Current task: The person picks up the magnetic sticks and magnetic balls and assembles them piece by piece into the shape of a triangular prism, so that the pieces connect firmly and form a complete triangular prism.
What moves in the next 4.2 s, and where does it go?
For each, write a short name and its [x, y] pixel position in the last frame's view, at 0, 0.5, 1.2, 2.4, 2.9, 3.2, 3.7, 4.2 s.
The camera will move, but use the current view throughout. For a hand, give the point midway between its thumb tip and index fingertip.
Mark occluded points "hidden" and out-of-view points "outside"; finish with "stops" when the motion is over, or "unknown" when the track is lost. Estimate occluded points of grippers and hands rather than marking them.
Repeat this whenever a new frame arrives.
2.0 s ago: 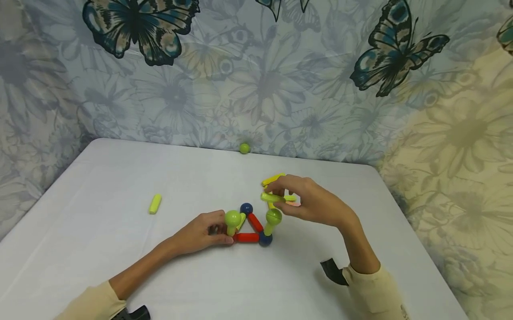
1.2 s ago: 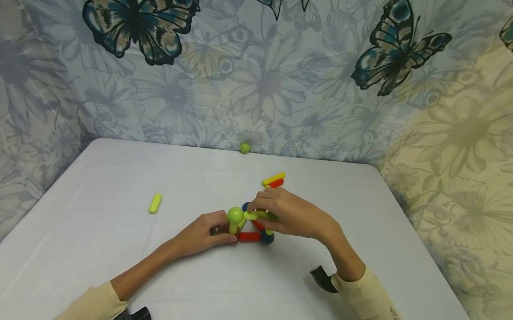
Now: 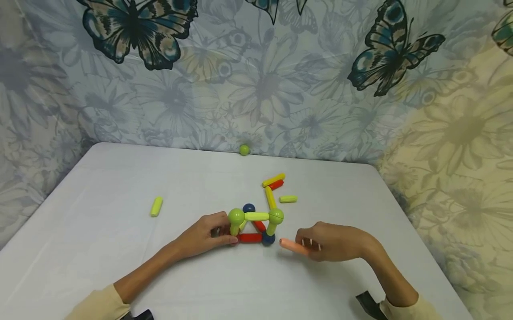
magnetic stick-and-ball frame: [255, 225] [254, 224] [252, 222] [239, 216] [245, 204] stops
lime green magnetic stick: [256, 216] [256, 216] [256, 216] [238, 199] [246, 183] stops
orange magnetic stick: [295, 247] [254, 237] [251, 228] [235, 210] [244, 194] stops
left hand: [240, 239] [239, 239] [240, 239] [237, 219] [243, 200] stops
right hand: [308, 252] [268, 248] [266, 234] [263, 218] [265, 206] [268, 203] [295, 202] [294, 209]

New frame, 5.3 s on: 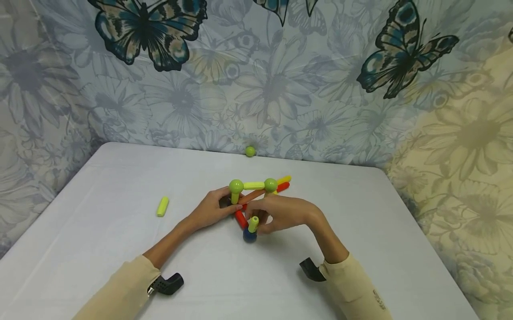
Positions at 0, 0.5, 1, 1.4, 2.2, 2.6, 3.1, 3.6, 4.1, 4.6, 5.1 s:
green magnetic ball: [251, 151] [251, 151] [253, 155] [263, 158] [279, 173] [265, 205] [254, 216] stops
red magnetic stick: [283, 187] [283, 187] [283, 187] [283, 187] [283, 187] [283, 187] [283, 187] [283, 187] [285, 191] [290, 196] [273, 193]
right hand: [261, 228] [272, 148] [258, 160] [267, 159] [284, 174] [267, 210] [257, 224] [288, 177] [292, 193] [299, 200] [281, 197]

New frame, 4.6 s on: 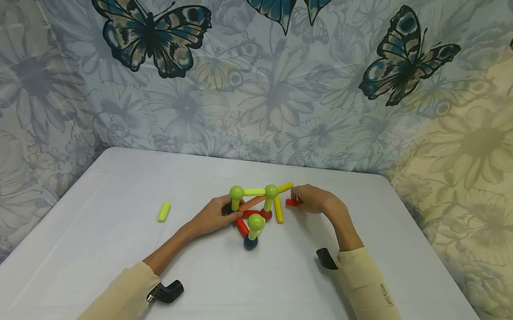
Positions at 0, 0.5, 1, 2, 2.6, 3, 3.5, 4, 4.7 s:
red magnetic stick: [293, 203] [275, 198] [267, 204] [263, 210] [264, 204] stops
lime green magnetic stick: [163, 212] [163, 212] [163, 212] [163, 212] [163, 212] [163, 212] hidden hidden [242, 207]
left hand: [249, 210] [249, 211] [249, 210] [249, 211] [248, 211] [249, 211] [227, 202] unknown
right hand: [301, 206] [283, 203] [274, 208] [258, 220] [264, 218] [279, 209] [271, 217] stops

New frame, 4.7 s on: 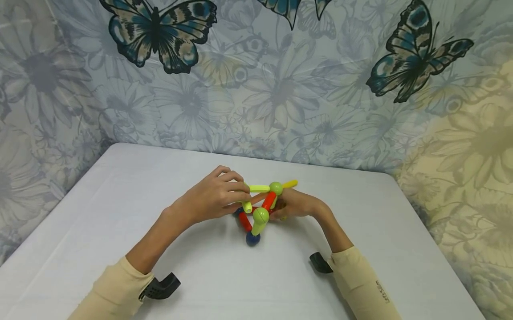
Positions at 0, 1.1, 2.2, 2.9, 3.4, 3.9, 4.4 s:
magnetic stick-and-ball frame: [256, 212] [252, 210] [249, 192] [250, 192] [250, 192] [250, 192] [258, 189]
lime green magnetic stick: [259, 188] [252, 189] [240, 179] [241, 179] [241, 179] [241, 179] [249, 179]
lime green magnetic stick: [257, 228] [261, 229] hidden hidden [267, 197] [267, 197] hidden
green magnetic ball: [261, 216] [265, 216] [269, 185] [270, 187] [270, 187] [270, 187] [251, 167]
red magnetic stick: [269, 201] [266, 199] [256, 176] [257, 177] [257, 177] [257, 177] [264, 188]
lime green magnetic stick: [246, 204] [250, 204] [253, 189] [254, 190] [254, 190] [254, 190] [265, 175]
yellow magnetic stick: hidden [283, 207] [261, 210] [252, 203] [252, 204] [253, 203] hidden
left hand: [253, 203] [249, 214] [246, 211] [246, 212] [248, 210] stops
right hand: [275, 215] [289, 219] [276, 220] [269, 211] [267, 213] [284, 223] [267, 225]

